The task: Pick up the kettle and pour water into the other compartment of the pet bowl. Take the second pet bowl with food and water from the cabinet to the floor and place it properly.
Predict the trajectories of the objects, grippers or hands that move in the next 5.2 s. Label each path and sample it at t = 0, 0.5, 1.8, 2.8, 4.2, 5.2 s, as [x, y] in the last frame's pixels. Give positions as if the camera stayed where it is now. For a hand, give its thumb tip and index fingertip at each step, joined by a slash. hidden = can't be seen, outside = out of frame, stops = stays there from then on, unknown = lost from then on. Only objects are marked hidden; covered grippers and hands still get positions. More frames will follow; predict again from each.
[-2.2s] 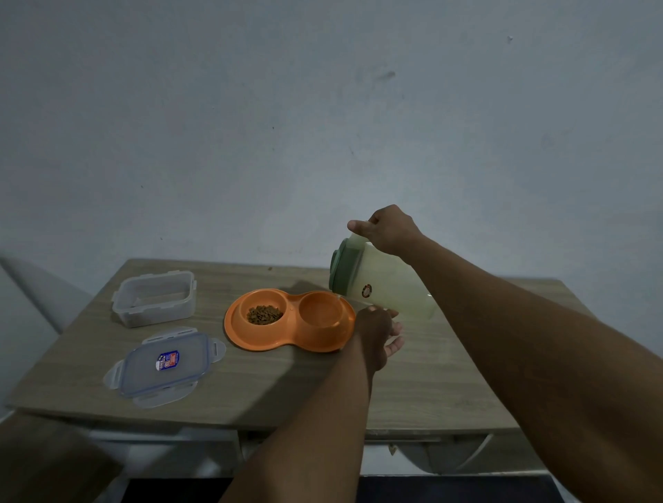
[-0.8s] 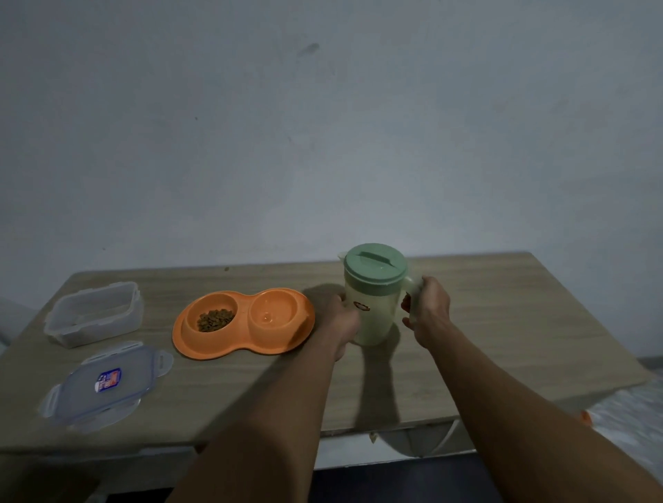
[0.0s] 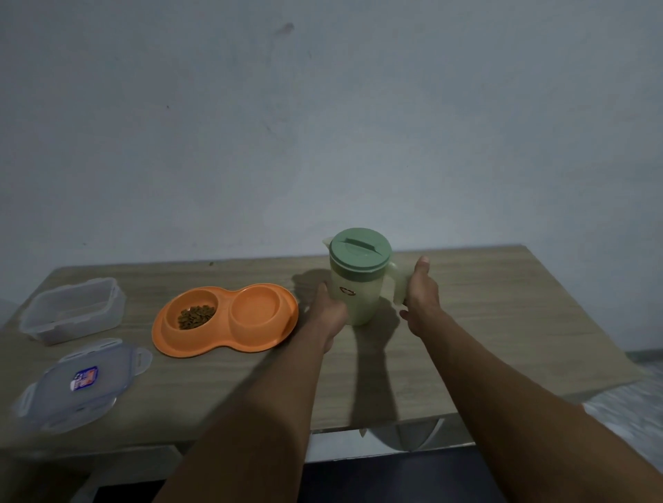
orange double pet bowl: [225, 319] [225, 319] [226, 318] [229, 316] outside outside
left hand: [351, 303]/[336, 283] [301, 324]/[297, 297] [169, 310]/[159, 325] [174, 309]/[161, 323] [259, 498]/[237, 499] outside
right hand: [425, 257]/[406, 276] [374, 318]/[374, 329] [279, 298]/[297, 310] [279, 303]/[297, 317] outside outside

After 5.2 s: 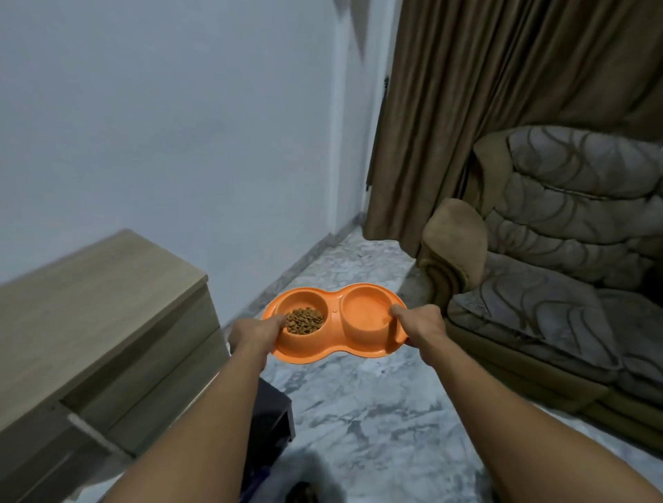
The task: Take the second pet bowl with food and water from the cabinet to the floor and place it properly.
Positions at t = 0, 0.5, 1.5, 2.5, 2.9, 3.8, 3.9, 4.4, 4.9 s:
orange double pet bowl: [336, 324] [363, 231] [339, 213] [314, 318] [314, 333] [311, 336] [311, 336] [314, 332] [322, 312]
left hand: [285, 318]/[274, 331] [330, 225]/[321, 236] [320, 226]/[319, 236] [302, 331]/[305, 338] [302, 346]/[305, 353] [300, 348]/[301, 354] [300, 349]/[302, 355] [299, 339]/[295, 349] [281, 265]/[272, 276]
right hand: [386, 308]/[399, 321] [397, 224]/[406, 238] [351, 204]/[355, 207] [322, 305]/[325, 306] [322, 318]/[325, 319] [319, 321]/[322, 322] [319, 321]/[323, 323] [317, 315]/[319, 312] [305, 248]/[305, 248]

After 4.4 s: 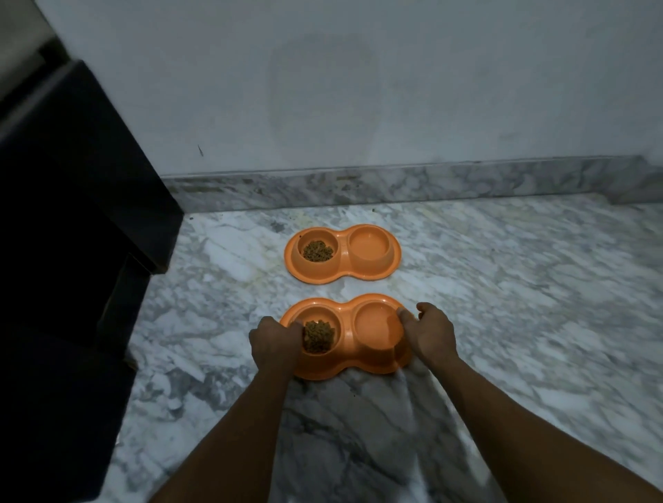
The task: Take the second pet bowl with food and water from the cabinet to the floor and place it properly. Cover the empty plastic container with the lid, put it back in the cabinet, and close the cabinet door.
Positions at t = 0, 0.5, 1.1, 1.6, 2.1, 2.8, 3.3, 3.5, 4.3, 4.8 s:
orange double pet bowl: [347, 336] [359, 324] [359, 324] hidden hidden hidden hidden hidden hidden hidden
left hand: [299, 317]/[279, 329] outside unknown
right hand: [400, 306]/[420, 304] outside unknown

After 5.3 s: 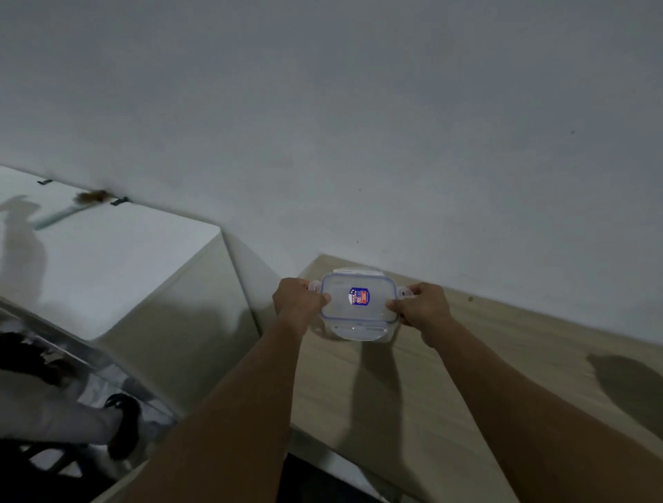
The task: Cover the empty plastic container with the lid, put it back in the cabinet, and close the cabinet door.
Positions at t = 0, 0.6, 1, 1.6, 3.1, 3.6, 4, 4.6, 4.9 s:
left hand: [328, 296]/[314, 289] [334, 301]/[316, 300] [335, 302]/[314, 299] [335, 303]/[312, 301] [332, 305]/[323, 302] [332, 305]/[320, 303] [322, 300]/[296, 287] [331, 306]/[322, 303] [328, 306]/[324, 304]
right hand: [382, 306]/[399, 300] [385, 307]/[398, 300] [383, 306]/[397, 300] [386, 310]/[396, 310] [390, 312]/[398, 300] [386, 309]/[397, 314] [386, 313]/[397, 314] [390, 302]/[382, 274] [389, 295]/[373, 293]

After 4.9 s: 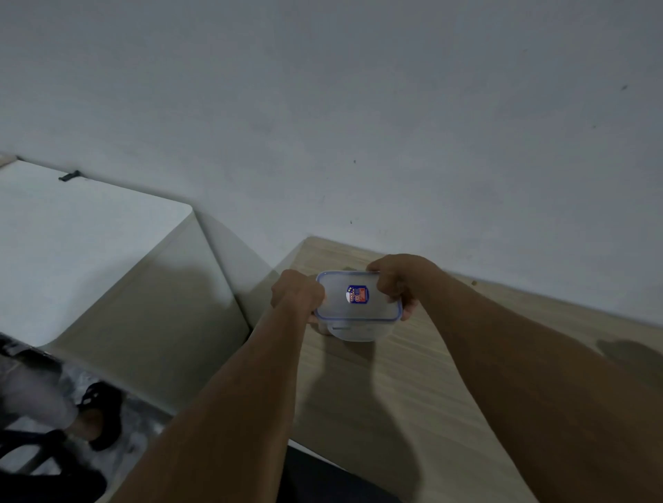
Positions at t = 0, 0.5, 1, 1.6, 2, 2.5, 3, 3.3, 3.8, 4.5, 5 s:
clear lid with blue seal and label: [357, 296] [356, 296] [357, 297] [357, 314] [366, 394] outside outside outside outside [347, 463] [352, 447]
clear plastic container: [356, 311] [356, 311] [356, 312] [356, 329] [364, 410] outside outside outside outside [347, 469] [352, 454]
left hand: [321, 297]/[315, 295] [319, 300]/[316, 294] [323, 295]/[309, 287] [324, 310]/[319, 308] [322, 384]/[307, 369] outside outside outside outside/[312, 492] outside/[314, 451] [330, 498]/[319, 439]
right hand: [390, 284]/[371, 281] [369, 325]/[373, 290] [361, 332]/[375, 277] [387, 329]/[391, 325] [414, 405]/[412, 403] outside outside outside outside [369, 500]/[378, 476] [368, 495]/[382, 462]

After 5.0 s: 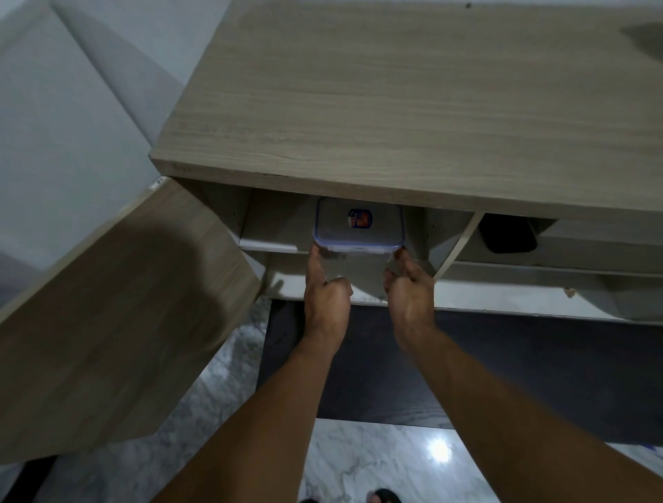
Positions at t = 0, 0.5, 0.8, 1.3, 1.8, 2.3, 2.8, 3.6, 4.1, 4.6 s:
wooden cabinet door: [119, 330] [119, 330] [119, 330] [119, 330] [141, 334] [167, 354] [297, 331] [345, 268] [323, 258] [320, 257]
left hand: [345, 289]/[316, 242] [342, 283]/[314, 236] [330, 284]/[302, 246] [25, 290]/[74, 305] outside outside [179, 406]/[196, 404] [365, 210]/[368, 201] [372, 196]/[375, 187] [376, 212]/[369, 213]
right hand: [385, 282]/[393, 250] [389, 278]/[393, 248] [400, 281]/[402, 253] [177, 253]/[183, 263] [63, 378]/[43, 301] [92, 391]/[46, 310] [279, 341]/[272, 319] [483, 235]/[465, 227] [470, 235]/[461, 215] [484, 213]/[458, 203]

